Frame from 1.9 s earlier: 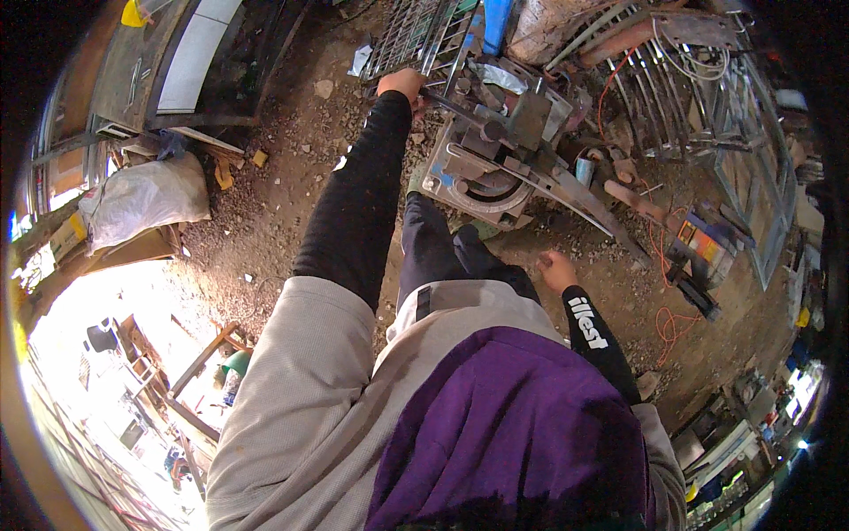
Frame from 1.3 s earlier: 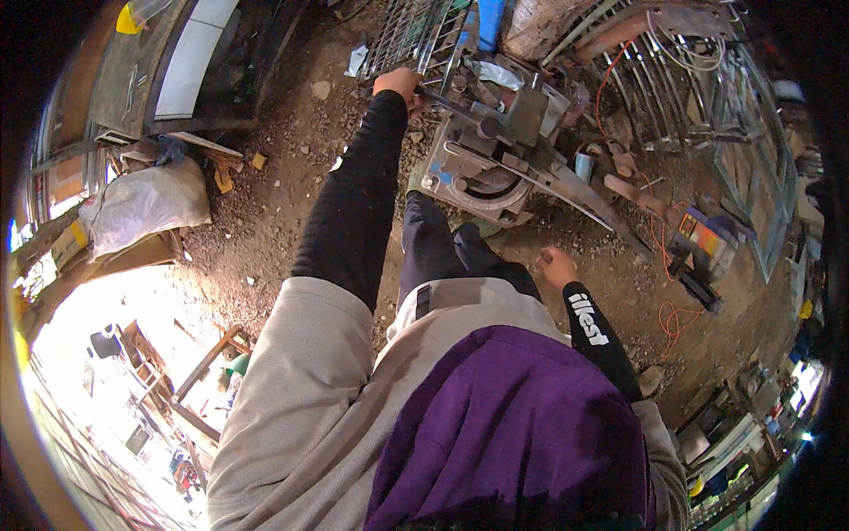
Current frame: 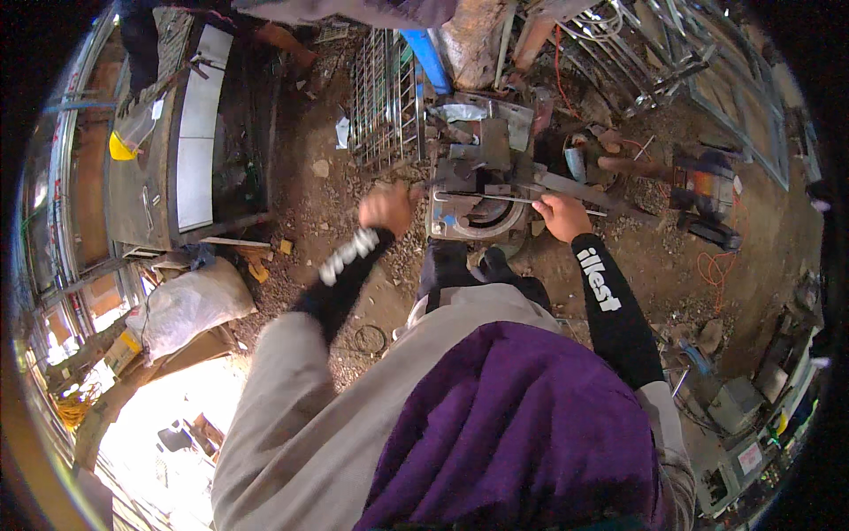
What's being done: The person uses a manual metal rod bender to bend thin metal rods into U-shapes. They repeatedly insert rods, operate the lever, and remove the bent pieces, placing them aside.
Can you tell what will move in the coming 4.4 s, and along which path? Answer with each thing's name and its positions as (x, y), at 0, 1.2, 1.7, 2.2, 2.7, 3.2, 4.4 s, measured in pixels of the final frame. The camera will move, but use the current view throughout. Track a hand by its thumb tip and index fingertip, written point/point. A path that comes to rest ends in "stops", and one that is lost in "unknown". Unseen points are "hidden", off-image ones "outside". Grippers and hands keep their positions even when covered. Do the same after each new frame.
thin metal rod with hooked end: (517, 199) (410, 194) (379, 183) (385, 190) (389, 190) (400, 192) (411, 193)
dark steel lever handle of the bender: (427, 187) (491, 209) (491, 209) (491, 209) (491, 209) (491, 209) (509, 187)
left hand: (420, 191)/(404, 193) (427, 210)/(430, 209) (407, 195)/(424, 184) (422, 194)/(435, 188) (419, 192)/(428, 187) (423, 192)/(433, 188) (425, 193)/(436, 187)
right hand: (535, 199)/(545, 200) (471, 267)/(474, 257) (479, 261)/(482, 259) (488, 252)/(488, 255) (483, 244)/(482, 246) (512, 260)/(511, 263) (541, 205)/(547, 202)

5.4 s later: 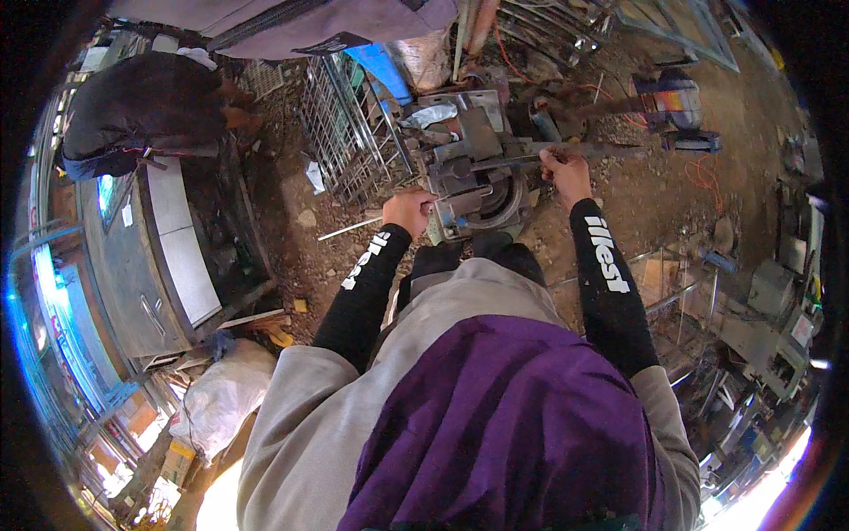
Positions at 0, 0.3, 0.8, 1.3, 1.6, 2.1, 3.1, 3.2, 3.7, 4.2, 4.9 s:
dark steel lever handle of the bender: (512, 161) (510, 161) (504, 162) (511, 155) (495, 159) (495, 163) (500, 168) (502, 170) (505, 173) (507, 176) (509, 179)
left hand: (431, 206)/(433, 200) (411, 211)/(406, 205) (369, 223)/(360, 211) (389, 219)/(385, 206) (391, 221)/(384, 209) (395, 217)/(386, 217) (399, 221)/(386, 227) (400, 221)/(387, 225) (401, 224)/(388, 228) (402, 225)/(393, 222) (403, 227)/(395, 224)
right hand: (545, 153)/(550, 154) (548, 148)/(541, 156) (547, 142)/(535, 146) (551, 136)/(555, 146) (526, 118)/(532, 125) (518, 134)/(526, 137) (523, 137)/(532, 142) (524, 137)/(533, 143) (527, 141)/(536, 146) (530, 143)/(537, 149) (533, 146)/(539, 152)

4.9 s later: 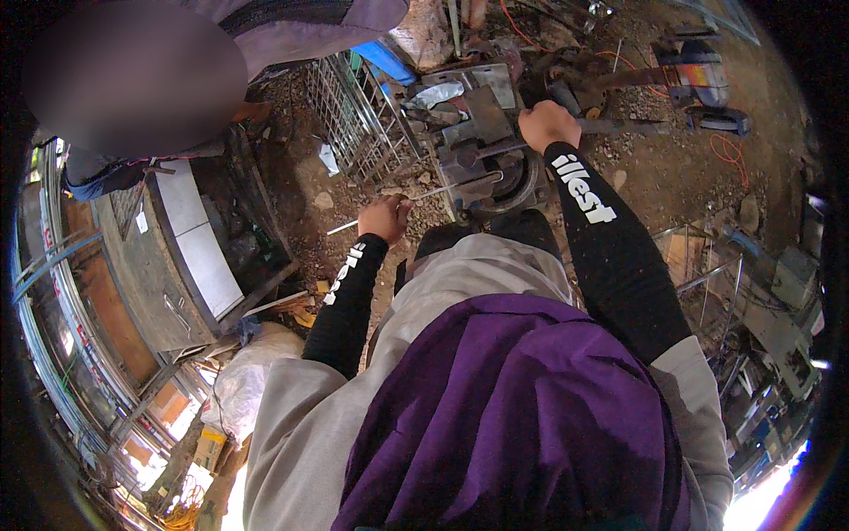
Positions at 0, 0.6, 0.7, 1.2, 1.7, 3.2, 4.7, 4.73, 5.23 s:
thin metal rod with hooked end: (419, 198) (417, 197) (417, 196) (406, 185) (359, 185) (438, 177) (418, 189) (423, 186) (416, 185)
dark steel lever handle of the bender: (504, 146) (504, 146) (506, 143) (517, 134) stops
left hand: (408, 203)/(402, 200) (407, 203)/(400, 204) (405, 203)/(398, 204) (382, 199)/(365, 199) (358, 200)/(349, 199) (391, 194)/(377, 202) (329, 208)/(331, 209) (337, 210)/(338, 211) (344, 217)/(344, 214)
right hand: (528, 111)/(538, 118) (527, 112)/(535, 117) (527, 110)/(535, 117) (577, 140)/(574, 133) (507, 286)/(520, 286) (529, 304)/(529, 303) (511, 296)/(519, 289) (513, 295)/(519, 288) (541, 232)/(559, 219)

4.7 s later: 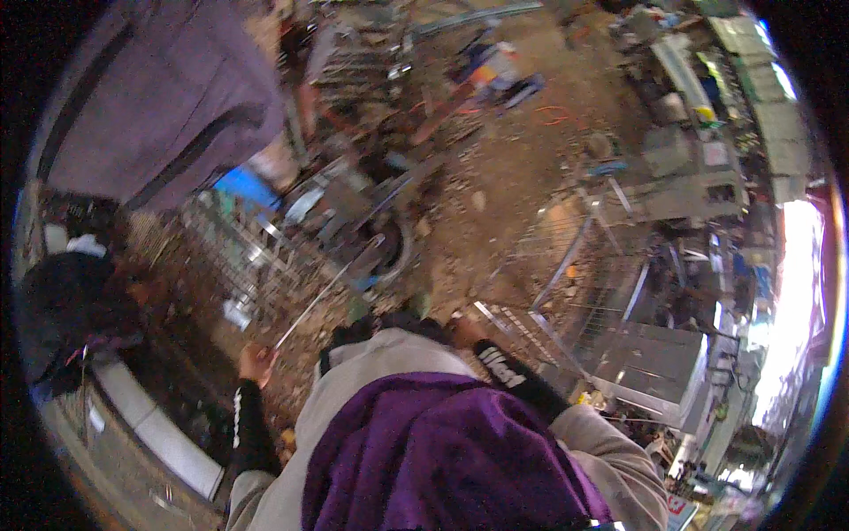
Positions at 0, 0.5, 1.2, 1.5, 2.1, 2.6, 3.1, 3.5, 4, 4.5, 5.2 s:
dark steel lever handle of the bender: (382, 203) (382, 203) (369, 212) (375, 250) stops
left hand: (266, 343)/(267, 343) (274, 347)/(273, 345) (297, 325)/(289, 334) (296, 326)/(290, 331) (291, 321)/(283, 335) (293, 321)/(283, 336) (290, 321)/(281, 337) (288, 321)/(283, 339) (286, 323)/(279, 345) (277, 329)/(273, 342) (285, 319)/(279, 336)
right hand: (447, 338)/(448, 330) (437, 274)/(446, 255) (379, 212)/(398, 196) (383, 263)/(402, 269) stops

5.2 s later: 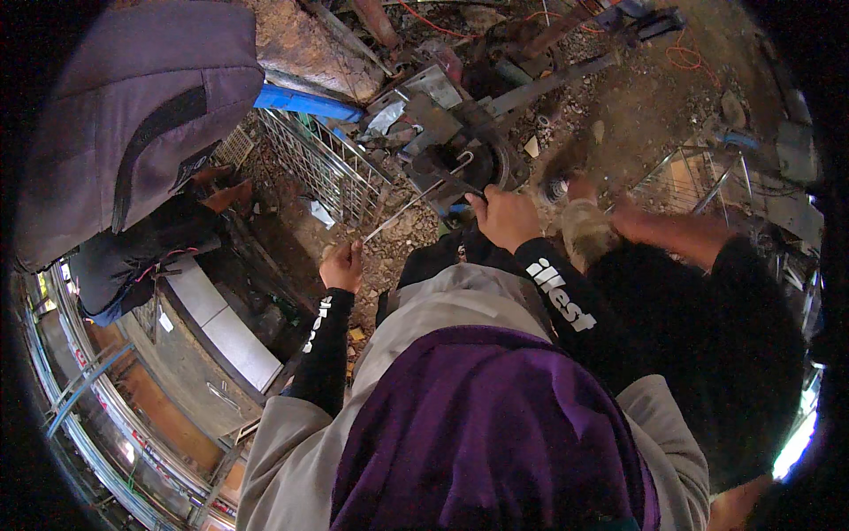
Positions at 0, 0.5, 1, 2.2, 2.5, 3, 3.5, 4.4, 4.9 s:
thin metal rod with hooked end: (414, 200) (414, 201) (417, 201) (473, 213) (495, 232) (560, 274) (633, 315) (606, 301) (561, 302)
left hand: (358, 242)/(350, 259) (360, 245)/(349, 259) (362, 244)/(352, 256) (406, 236)/(396, 233) (416, 236)/(411, 228) (461, 266)/(446, 264) (544, 283)/(534, 286) (649, 289)/(672, 283) (623, 281)/(617, 271)
right hand: (472, 198)/(493, 204) (474, 196)/(495, 200) (475, 194)/(496, 199) (539, 205)/(537, 211) (568, 240)/(562, 239) (651, 295)/(634, 295) (697, 348)/(686, 339) (670, 282)/(652, 280) (636, 262)/(623, 265)

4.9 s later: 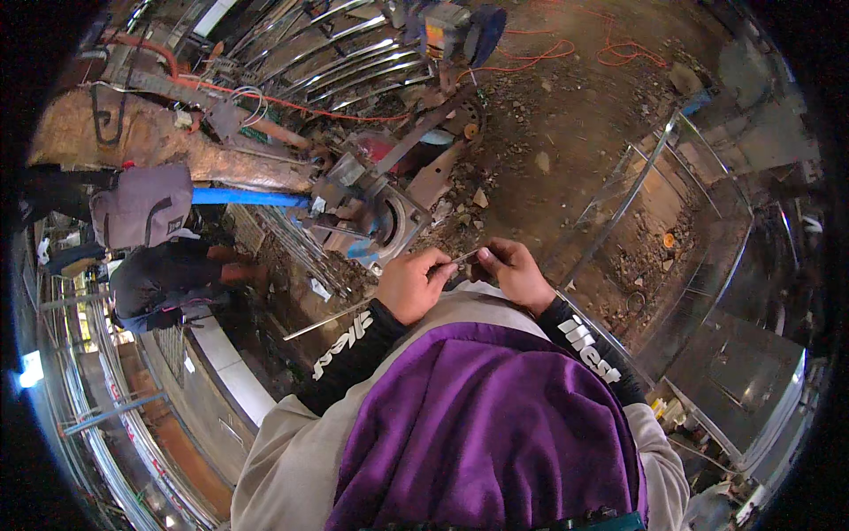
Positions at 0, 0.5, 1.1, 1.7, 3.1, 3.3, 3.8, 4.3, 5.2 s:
thin metal rod with hooked end: (385, 295) (428, 259) (365, 266) (344, 258) (334, 259) (332, 258) (343, 295) (341, 250) (378, 208)
left hand: (452, 268)/(446, 260) (381, 296)/(374, 296) (333, 298)/(329, 303) (312, 292)/(311, 295) (303, 295)/(302, 297) (300, 294)/(298, 294) (325, 338)/(332, 344) (400, 277)/(402, 275) (339, 258)/(341, 260)
right hand: (480, 249)/(472, 257) (482, 219)/(476, 234) (406, 219)/(417, 226) (368, 216)/(381, 224) (471, 263)/(480, 269) (462, 267)/(475, 268) (402, 288)/(414, 285) (363, 257)/(366, 257) (389, 198)/(394, 192)

